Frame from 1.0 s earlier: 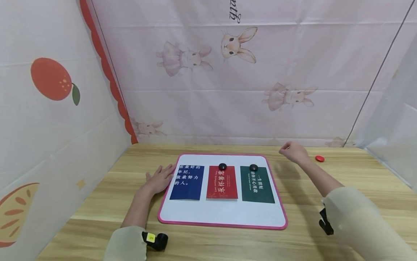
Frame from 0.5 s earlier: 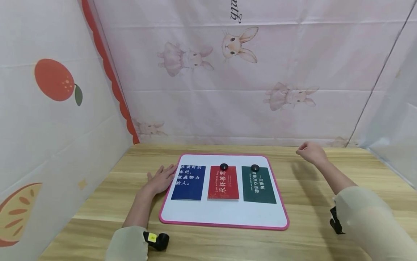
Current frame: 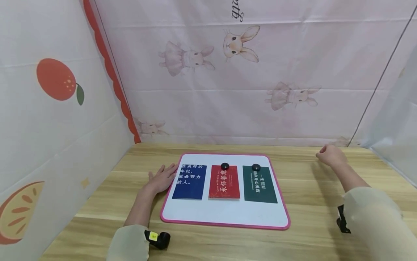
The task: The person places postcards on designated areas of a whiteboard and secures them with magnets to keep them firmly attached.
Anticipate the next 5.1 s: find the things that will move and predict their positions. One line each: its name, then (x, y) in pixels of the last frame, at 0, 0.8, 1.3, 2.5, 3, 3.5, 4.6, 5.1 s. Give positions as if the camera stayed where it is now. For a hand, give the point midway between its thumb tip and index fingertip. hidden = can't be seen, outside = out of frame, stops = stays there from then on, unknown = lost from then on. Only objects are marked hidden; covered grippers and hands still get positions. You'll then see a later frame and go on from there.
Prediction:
red round magnet: (324, 158) (324, 158) (323, 157) (320, 158) (313, 153) (306, 151) (294, 152) (289, 152)
right hand: (317, 154) (323, 159) (322, 160) (318, 162) (309, 156) (303, 153) (291, 154) (286, 154)

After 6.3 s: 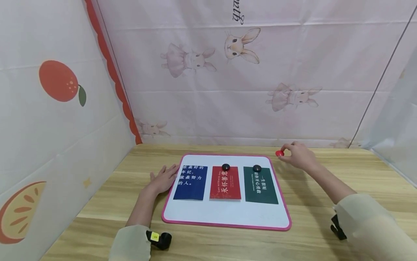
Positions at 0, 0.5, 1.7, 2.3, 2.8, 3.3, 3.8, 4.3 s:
red round magnet: (280, 153) (275, 154) (265, 152) (260, 152) (257, 152) (252, 151) (246, 151) (239, 153)
right hand: (278, 156) (273, 156) (263, 154) (258, 154) (255, 154) (250, 153) (243, 155) (237, 155)

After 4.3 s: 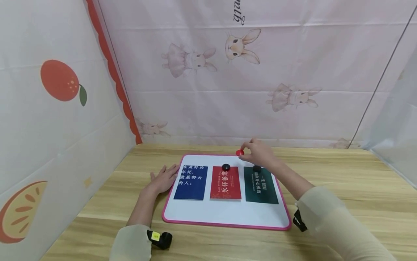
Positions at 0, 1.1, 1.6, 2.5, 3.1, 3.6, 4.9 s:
red round magnet: (240, 153) (229, 154) (222, 156) (211, 158) (206, 160) (202, 161) (195, 163)
right hand: (238, 155) (226, 158) (220, 158) (209, 160) (204, 162) (200, 162) (192, 165)

